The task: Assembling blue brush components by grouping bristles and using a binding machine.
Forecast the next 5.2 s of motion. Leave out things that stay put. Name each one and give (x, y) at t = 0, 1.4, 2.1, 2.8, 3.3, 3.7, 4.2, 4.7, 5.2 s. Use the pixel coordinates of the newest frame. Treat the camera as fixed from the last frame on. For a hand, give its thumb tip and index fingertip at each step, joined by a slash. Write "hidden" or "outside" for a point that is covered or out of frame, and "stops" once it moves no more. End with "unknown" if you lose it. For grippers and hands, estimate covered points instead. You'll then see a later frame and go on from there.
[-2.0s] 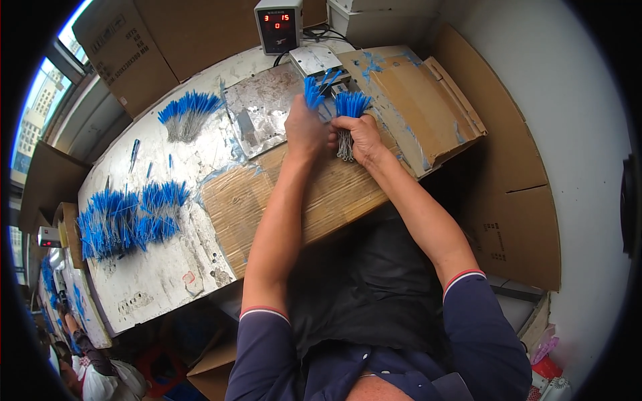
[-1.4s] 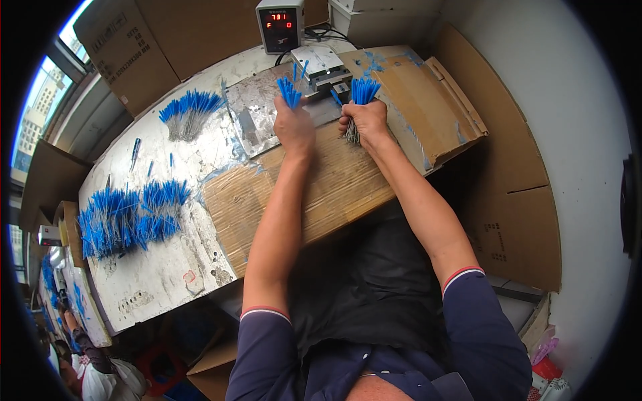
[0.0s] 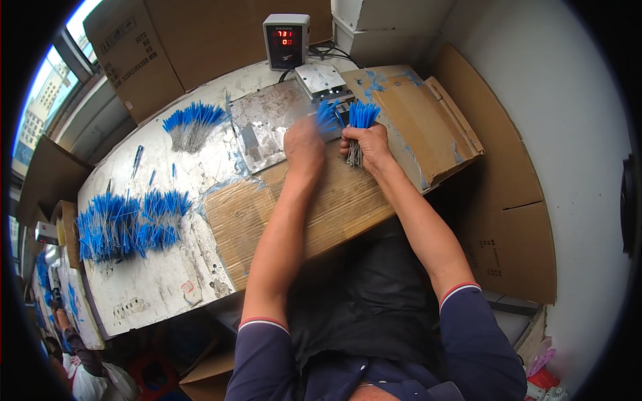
bunch of blue-tipped thin brushes: (323, 119) (320, 117) (300, 108) (318, 118) (310, 109) (307, 108) (316, 113) stops
left hand: (313, 130)/(313, 123) (309, 131)/(309, 124) (299, 123)/(295, 116) (308, 130)/(308, 123) (302, 128)/(302, 122) (300, 123)/(300, 119) (305, 130)/(305, 123) (304, 130)/(305, 121) (315, 128)/(315, 114)
right hand: (344, 131)/(346, 130) (344, 129)/(345, 130) (340, 126)/(341, 126) (341, 131)/(342, 134) (340, 127)/(342, 128) (338, 117)/(339, 121) (342, 121)/(344, 119) (335, 127)/(342, 128) (330, 135)/(334, 132)

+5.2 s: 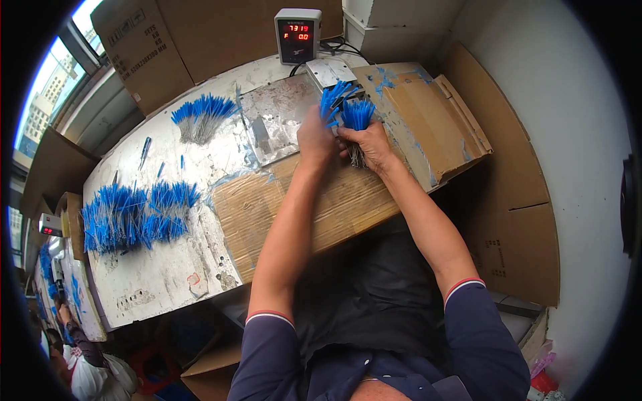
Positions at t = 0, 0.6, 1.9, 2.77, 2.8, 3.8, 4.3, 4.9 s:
bunch of blue-tipped thin brushes: (330, 106) (289, 104) (322, 106) (314, 104) (314, 103) (324, 106) stops
thick bundle of blue-tipped wire brushes: (357, 128) (361, 113) (369, 124) (360, 116) stops
left hand: (324, 122)/(324, 108) (302, 118)/(298, 111) (314, 122)/(312, 115) stops
right hand: (339, 129)/(343, 127) (345, 119)/(349, 119) (354, 122)/(358, 121) (344, 116)/(350, 118) (344, 115)/(349, 117) (350, 118)/(355, 120) (350, 117)/(352, 119) (350, 113)/(351, 116)

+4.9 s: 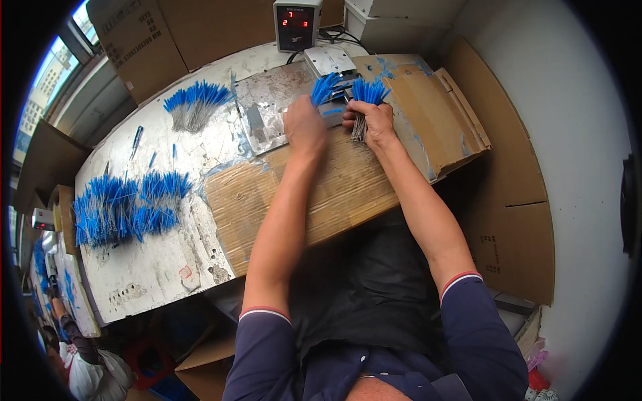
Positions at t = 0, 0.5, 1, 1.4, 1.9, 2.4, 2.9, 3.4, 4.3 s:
right hand: (350, 102)/(350, 105) (352, 107)/(356, 106) (346, 106)/(352, 109) (345, 102)/(351, 104) (352, 104)/(358, 105) (351, 116)/(355, 117) (346, 107)/(350, 109) (353, 103)/(354, 107) (351, 111)/(354, 112)

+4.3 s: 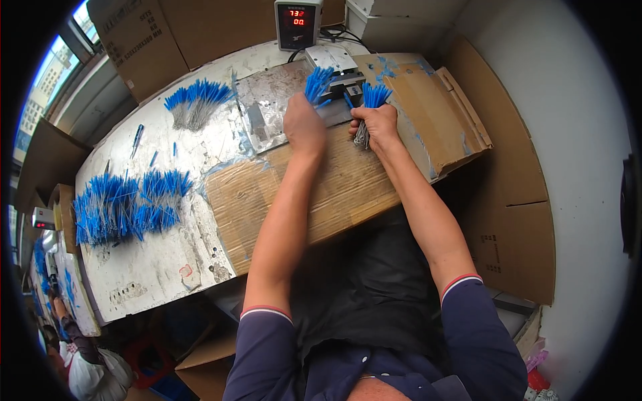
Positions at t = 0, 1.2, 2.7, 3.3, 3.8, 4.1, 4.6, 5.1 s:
thick bundle of blue-tipped wire brushes: (370, 111) (368, 112) (357, 120) (365, 108) (369, 111) (369, 110) (368, 111) (364, 102)
right hand: (352, 110)/(355, 112) (353, 107)/(356, 108) (342, 122)/(345, 116) (351, 109)/(355, 111) (354, 105)/(358, 104) (353, 108)/(357, 107) (352, 109)/(354, 110) (348, 100)/(351, 102)

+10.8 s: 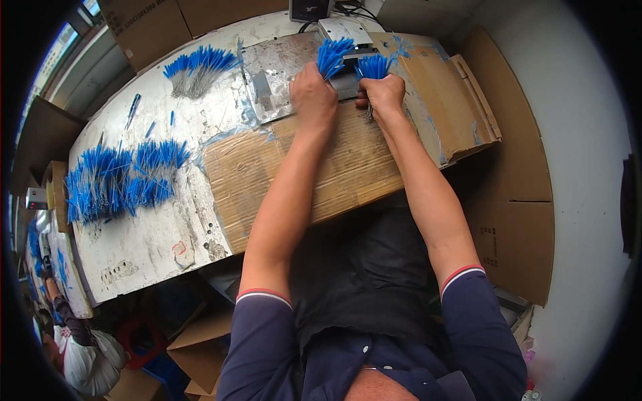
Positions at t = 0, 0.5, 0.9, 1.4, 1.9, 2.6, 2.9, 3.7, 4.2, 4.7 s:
bunch of blue-tipped thin brushes: (329, 62) (337, 64) (338, 67) (327, 61) (331, 63) (341, 68) (328, 62) (336, 64) (344, 72) (328, 62)
thick bundle of blue-tipped wire brushes: (372, 81) (377, 85) (384, 87) (378, 86) (379, 84) (386, 89) (380, 86) (383, 89) (385, 90) (362, 84)
left hand: (320, 78)/(318, 69) (325, 79)/(323, 70) (327, 79)/(324, 71) (317, 78)/(315, 75) (320, 78)/(319, 73) (327, 79)/(325, 74) (318, 78)/(315, 74) (326, 80)/(321, 73) (328, 82)/(329, 77) (333, 68)/(329, 65)
right hand: (361, 82)/(366, 84) (358, 79)/(364, 83) (363, 80)/(369, 85) (365, 85)/(369, 89) (362, 80)/(367, 82) (366, 89)/(371, 89) (361, 88)/(367, 87) (369, 81)/(371, 82) (367, 83)/(372, 84) (342, 90)/(350, 82)

